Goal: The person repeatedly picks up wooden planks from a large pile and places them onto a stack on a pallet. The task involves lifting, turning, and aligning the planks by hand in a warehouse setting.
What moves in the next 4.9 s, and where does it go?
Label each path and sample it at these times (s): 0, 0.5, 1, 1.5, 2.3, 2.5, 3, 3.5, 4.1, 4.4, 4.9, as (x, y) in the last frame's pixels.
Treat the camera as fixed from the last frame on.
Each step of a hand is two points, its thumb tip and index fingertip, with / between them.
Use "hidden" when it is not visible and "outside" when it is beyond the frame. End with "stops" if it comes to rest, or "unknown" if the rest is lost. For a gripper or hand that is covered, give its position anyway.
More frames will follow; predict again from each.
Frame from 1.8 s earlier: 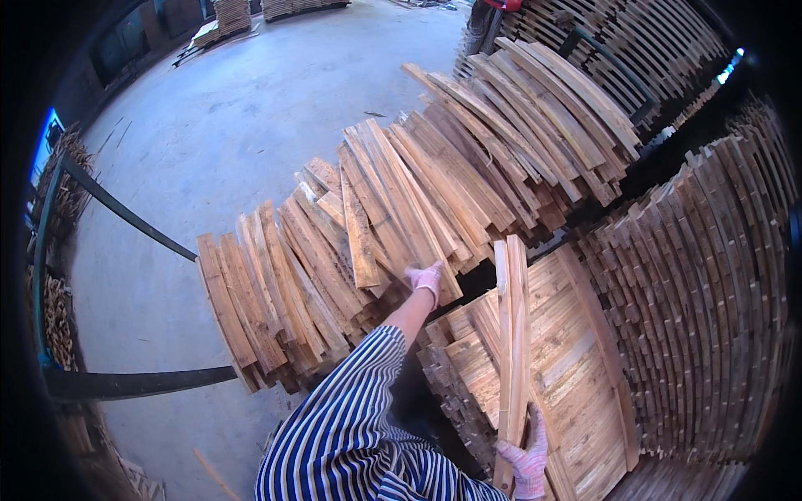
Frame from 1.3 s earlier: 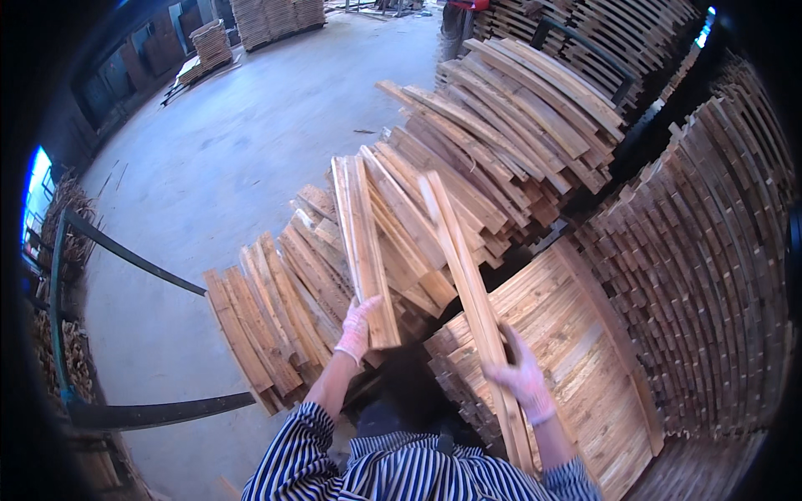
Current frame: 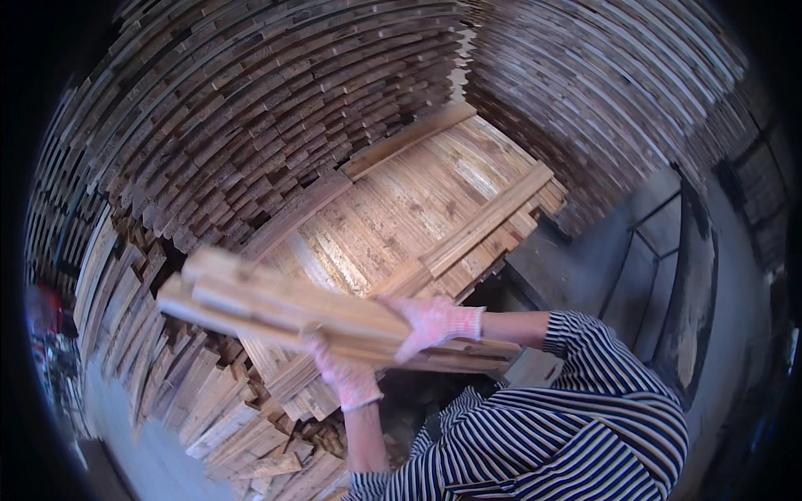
narrow wooden plank bundle: (328, 308) (493, 152) (477, 162) (508, 185) stops
small wooden plank bundle: (307, 331) (476, 163) (457, 206) stops
thin pale wooden slats: hidden hidden outside outside outside (372, 492) outside outside outside outside (235, 467)
broad brown plank bundle: outside outside outside outside outside outside outside outside outside outside (222, 495)
left hand: (315, 332)/(320, 313) (501, 168)/(492, 173) (405, 368)/(411, 365) (406, 473)/(413, 483) (372, 495)/(374, 499) (387, 497)/(391, 500) outside outside outside outside outside
right hand: (404, 362)/(383, 298) (493, 172)/(506, 144) (472, 170)/(477, 136) (369, 415)/(342, 414) outside/(347, 486) outside/(362, 485) outside outside outside/(370, 496) outside (283, 498)/(251, 475)

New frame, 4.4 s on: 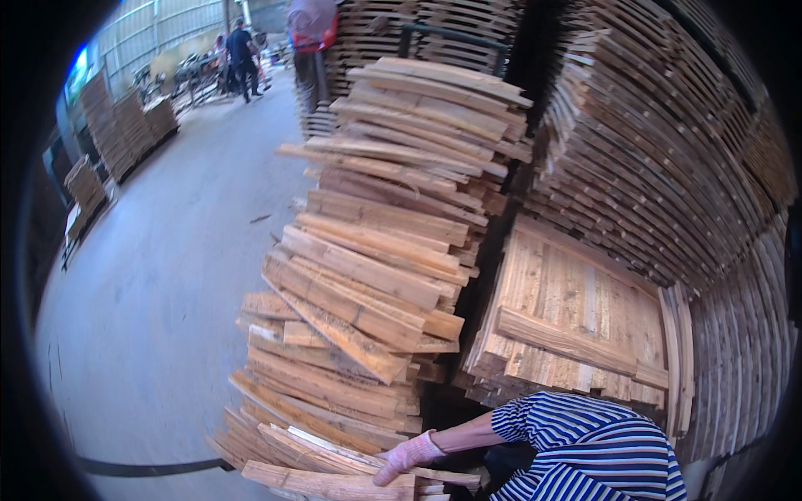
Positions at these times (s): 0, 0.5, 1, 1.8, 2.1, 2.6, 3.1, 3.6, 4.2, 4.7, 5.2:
thin pale wooden slats: (357, 456) (443, 308) (614, 180) hidden hidden hidden hidden hidden hidden hidden hidden
broad brown plank bundle: (332, 480) (374, 300) (592, 134) (661, 279) (664, 342) (668, 353) (653, 324) stops
thick mixed plank bundle: hidden hidden hidden hidden hidden hidden (305, 446) (304, 445) (300, 445) (291, 427) (332, 456)
left hand: (315, 464)/(310, 452) (384, 399)/(344, 374) (554, 232)/(546, 203) (648, 282)/(636, 269) (650, 340)/(629, 321) (663, 347)/(644, 325) (418, 494)/(415, 500) (343, 486)/(343, 496) (356, 500)/(371, 486) (320, 466)/(334, 441) (368, 494)/(375, 474)
right hand: (376, 484)/(365, 470) (487, 385)/(434, 333) (642, 251)/(633, 192) (667, 310)/(658, 299) (666, 346)/(680, 341) (678, 360)/(683, 358) (569, 391)/(560, 363) (402, 435)/(414, 454) (385, 449)/(381, 459) (332, 393)/(336, 410) (394, 458)/(386, 448)

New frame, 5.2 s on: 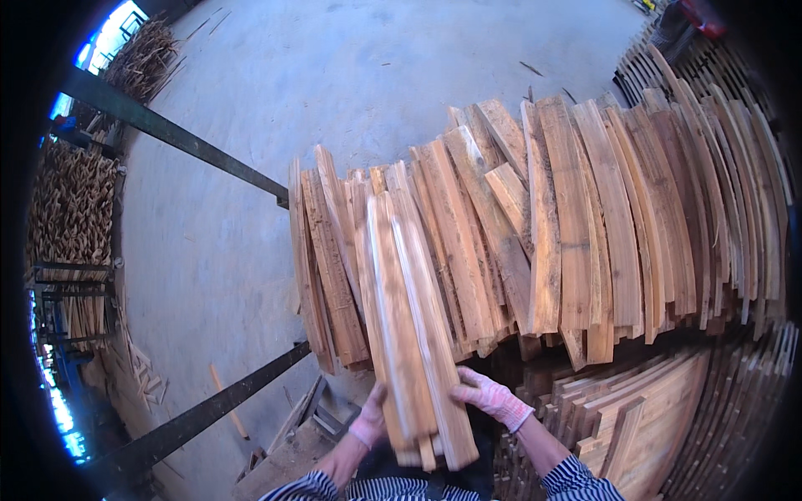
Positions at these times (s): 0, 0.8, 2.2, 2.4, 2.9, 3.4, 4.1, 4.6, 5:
thick mixed plank bundle: (411, 326) (523, 339) outside outside stops
wide golden plank bundle: (574, 219) (574, 219) (574, 219) (574, 219) (574, 219) (560, 213) (546, 218) (536, 293) (667, 310)
left hand: (379, 371)/(402, 357) (422, 377)/(436, 358) outside outside/(618, 497) (510, 301)/(515, 309) (522, 290)/(561, 307) (475, 271)/(507, 278) (480, 305)/(492, 313) (591, 315)/(585, 293)
right hand: (442, 380)/(441, 356) (557, 468)/(574, 381) outside outside (693, 426)/(710, 392) (575, 277)/(609, 257) (553, 260)/(571, 253) (540, 330)/(533, 313) (657, 379)/(655, 317)

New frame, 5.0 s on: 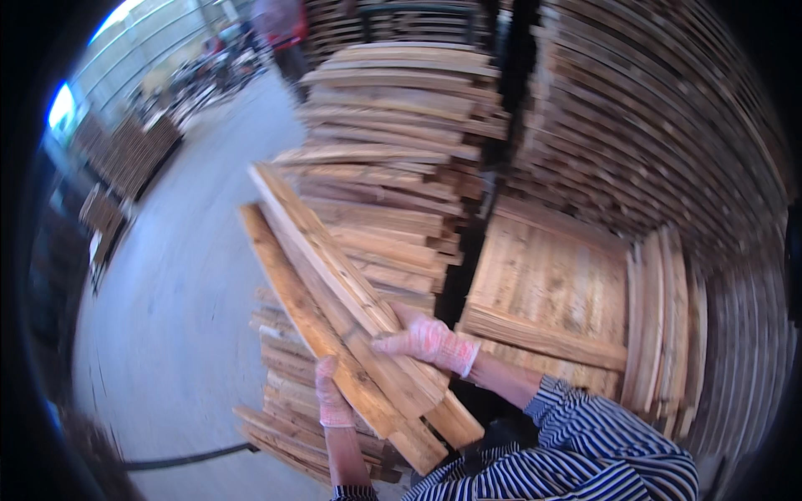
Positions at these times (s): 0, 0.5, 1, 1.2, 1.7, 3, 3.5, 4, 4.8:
wide golden plank bundle: (351, 313) (496, 116) (682, 239) (698, 311) (669, 339) (671, 328) stops
short wooden plank bundle: hidden hidden hidden hidden hidden (339, 332) (328, 339) (367, 393) (516, 191)
left hand: (329, 362)/(345, 344) (506, 225)/(504, 201) (705, 261)/(693, 246) (728, 282)/(713, 279) (690, 347)/(690, 310) (330, 348)/(331, 369) (310, 353)/(325, 353) (361, 414)/(365, 407) (530, 269)/(520, 236)
right hand: (373, 347)/(374, 308) (596, 251)/(609, 187) (699, 295)/(691, 273) (738, 304)/(728, 292) (706, 345)/(711, 338) (426, 336)/(434, 333) (342, 353)/(365, 328) (384, 401)/(387, 404) (576, 290)/(598, 233)

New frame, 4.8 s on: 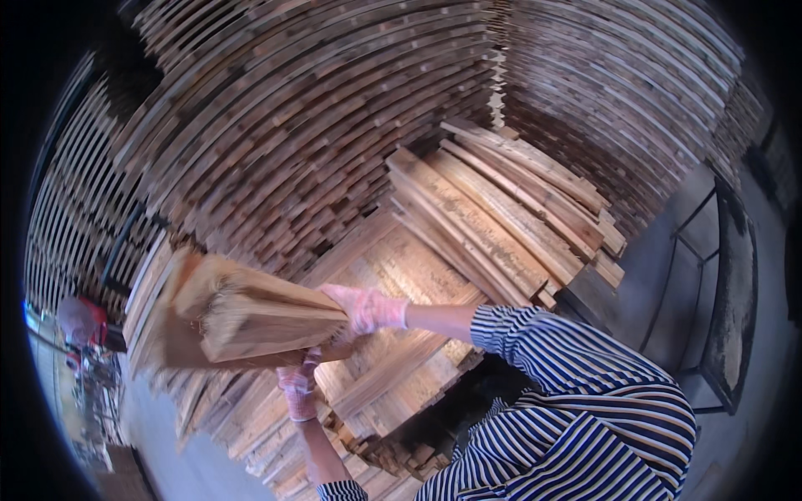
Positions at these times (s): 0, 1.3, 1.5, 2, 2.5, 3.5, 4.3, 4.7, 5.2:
short wooden plank bundle: (251, 319) (444, 153) (444, 153) (444, 153) (444, 153) (444, 153) hidden hidden hidden
knotty wooden plank bundle: hidden (330, 468) (330, 468) (328, 465) (335, 481) (260, 451) (470, 147) (479, 150) (474, 166)
left hand: (313, 344)/(293, 326) (353, 467)/(362, 471) (345, 464)/(362, 466) (343, 469)/(353, 465) (342, 495)/(351, 483) (367, 480)/(345, 467) (462, 164)/(423, 129) (515, 175)/(490, 143) (398, 457)/(388, 465)
right hand: (342, 333)/(315, 280) (390, 421)/(381, 398) (366, 443)/(377, 418) (357, 424)/(370, 407) (353, 473)/(354, 455) (304, 470)/(265, 432) (453, 190)/(466, 173) (503, 156)/(512, 127) (431, 303)/(413, 263)

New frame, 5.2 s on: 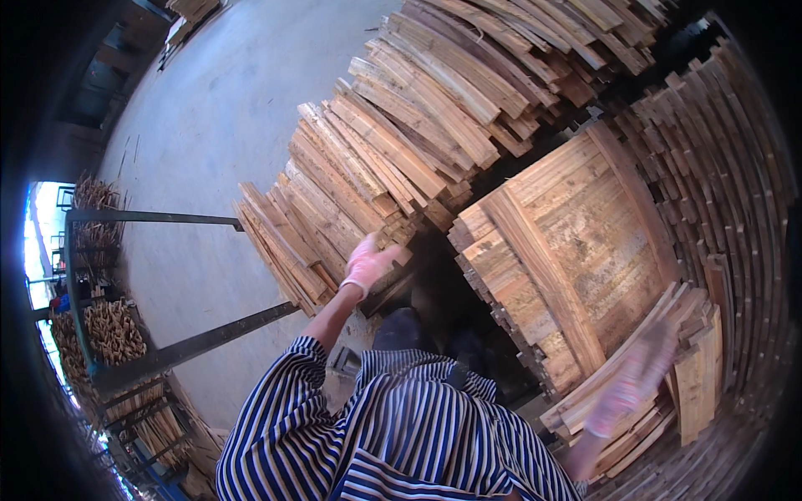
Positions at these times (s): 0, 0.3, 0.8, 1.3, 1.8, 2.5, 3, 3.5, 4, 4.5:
orange-toned wooden plank bundle: (376, 150) (376, 150) (387, 144) (364, 149) (350, 156) (357, 217) (375, 157) (618, 98) (753, 362) (716, 362)
left hand: (401, 248)/(386, 233) (368, 233)/(365, 233) (414, 194)/(403, 202) (389, 203)/(387, 206) (351, 193)/(368, 203) (357, 253)/(375, 257) (356, 207)/(375, 204) (563, 176)/(569, 157) unknown
right hand: (629, 348)/(663, 327) (424, 249)/(433, 250) (447, 181)/(443, 193) (420, 199)/(419, 203) (377, 204)/(387, 215) (363, 239)/(387, 225) (359, 213)/(412, 155) (669, 219)/(635, 177) (744, 362)/(738, 346) (721, 384)/(733, 397)

